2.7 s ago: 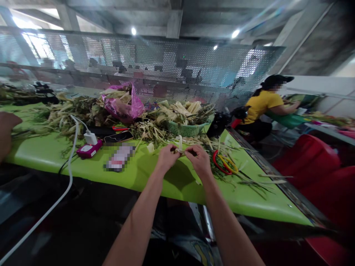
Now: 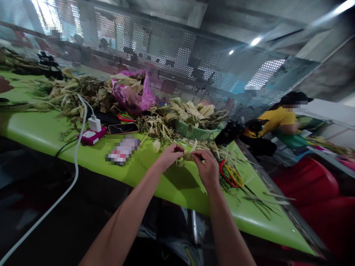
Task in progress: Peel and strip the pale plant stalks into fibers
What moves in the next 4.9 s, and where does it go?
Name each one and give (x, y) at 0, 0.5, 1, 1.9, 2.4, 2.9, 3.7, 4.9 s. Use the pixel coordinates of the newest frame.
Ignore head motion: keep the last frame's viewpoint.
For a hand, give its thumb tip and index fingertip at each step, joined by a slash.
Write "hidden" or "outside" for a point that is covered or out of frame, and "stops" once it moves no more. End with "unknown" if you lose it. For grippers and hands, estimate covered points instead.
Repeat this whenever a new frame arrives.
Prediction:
pale plant stalk with split husk strips: (187, 155) (188, 156) (187, 157) (188, 157) (188, 157) (188, 156) (196, 154) (193, 155)
left hand: (183, 154)/(183, 151) (184, 152)/(184, 152) (184, 153)/(183, 153) (187, 154)/(186, 153) (186, 154)/(186, 153) (184, 154)/(184, 153) (187, 153)/(186, 153) (189, 159)/(193, 159)
right hand: (194, 155)/(192, 155) (195, 155)/(194, 155) (192, 155)/(191, 155) (193, 155)/(191, 156) (195, 156)/(192, 150) (194, 155)/(194, 148) (193, 154)/(192, 152) (199, 153)/(196, 152)

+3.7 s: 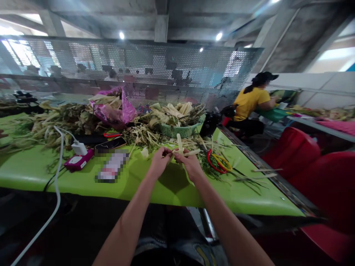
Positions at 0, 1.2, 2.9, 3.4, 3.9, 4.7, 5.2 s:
pale plant stalk with split husk strips: (179, 152) (176, 154) (170, 150) (168, 151) (172, 152) (175, 154) (180, 159)
left hand: (171, 154)/(170, 154) (173, 158)/(177, 158) (171, 151)/(169, 150) (170, 149)/(170, 151) (175, 155)/(175, 155) (181, 163)/(181, 162) (185, 167)/(182, 173)
right hand: (175, 153)/(175, 152) (180, 151)/(179, 150) (173, 154)/(175, 158) (173, 157)/(174, 161) (176, 154)/(175, 152) (178, 152)/(177, 147) (178, 152)/(179, 153)

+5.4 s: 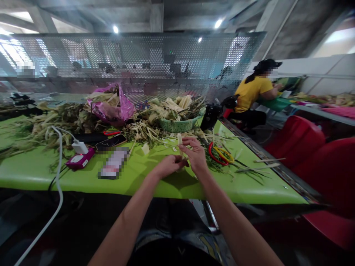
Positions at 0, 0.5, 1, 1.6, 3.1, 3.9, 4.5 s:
pale plant stalk with split husk strips: (182, 154) (176, 147) (179, 149) (170, 147) (164, 147) (170, 148) (179, 150)
left hand: (188, 163)/(185, 167) (174, 144)/(178, 155) (178, 149)/(179, 152) (173, 147)/(171, 147) (164, 143)/(161, 142) (170, 146)/(168, 152) (182, 153)/(184, 154)
right hand: (180, 145)/(181, 146) (180, 145)/(178, 146) (183, 143)/(183, 143) (174, 150)/(175, 151) (169, 157)/(172, 161) (175, 149)/(176, 149) (179, 145)/(180, 149)

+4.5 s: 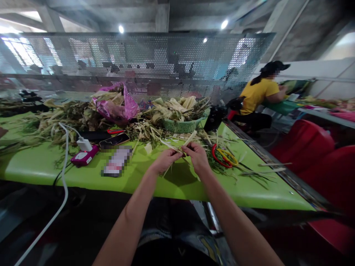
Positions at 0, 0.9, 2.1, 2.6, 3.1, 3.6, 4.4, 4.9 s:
pale plant stalk with split husk strips: (182, 151) (184, 153) (181, 151) (176, 148) (175, 148) (179, 150) (171, 148) (171, 149)
left hand: (185, 154)/(187, 155) (190, 161)/(182, 164) (184, 154)/(182, 154) (175, 145)/(175, 148) (176, 146)/(174, 150) (182, 153)/(181, 154) (172, 146)/(169, 145) (171, 145)/(169, 145)
right hand: (183, 145)/(183, 149) (183, 145)/(184, 147) (183, 146)/(186, 149) (180, 148)/(180, 149) (179, 148)/(179, 150) (180, 148)/(182, 150) (176, 153)/(177, 151) (174, 153)/(176, 151)

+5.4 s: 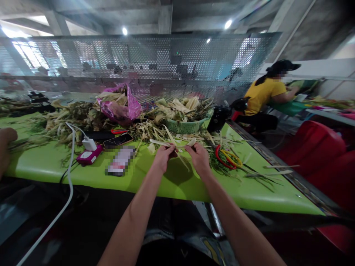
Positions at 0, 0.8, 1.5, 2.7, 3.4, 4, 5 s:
left hand: (176, 146)/(173, 146) (180, 146)/(179, 149) (178, 146)/(177, 148) (181, 151)/(180, 151) (184, 150)/(182, 152) (183, 149)/(178, 152) (182, 151)/(178, 148)
right hand: (186, 145)/(187, 150) (181, 150)/(181, 148) (182, 149)/(182, 151) (184, 148)/(184, 149) (186, 147)/(185, 147) (185, 148)/(184, 148) (182, 151)/(183, 146)

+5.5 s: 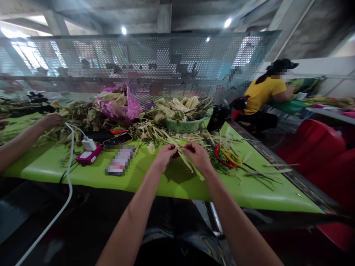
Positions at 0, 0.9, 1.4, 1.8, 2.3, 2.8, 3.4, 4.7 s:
pale plant stalk with split husk strips: (179, 149) (178, 149) (175, 149) (179, 149) (183, 148) (184, 150) (185, 151) (171, 148)
left hand: (180, 150)/(179, 149) (179, 148)/(177, 150) (176, 145)/(173, 148) (180, 148)/(179, 150) (186, 151)/(185, 150) (187, 154)/(187, 155) (188, 155)/(188, 157) (174, 145)/(174, 145)
right hand: (183, 149)/(184, 148) (181, 150)/(181, 151) (180, 150)/(181, 153) (182, 148)/(181, 147) (184, 146)/(184, 147) (185, 145)/(185, 147) (183, 146)/(185, 147) (175, 158)/(169, 154)

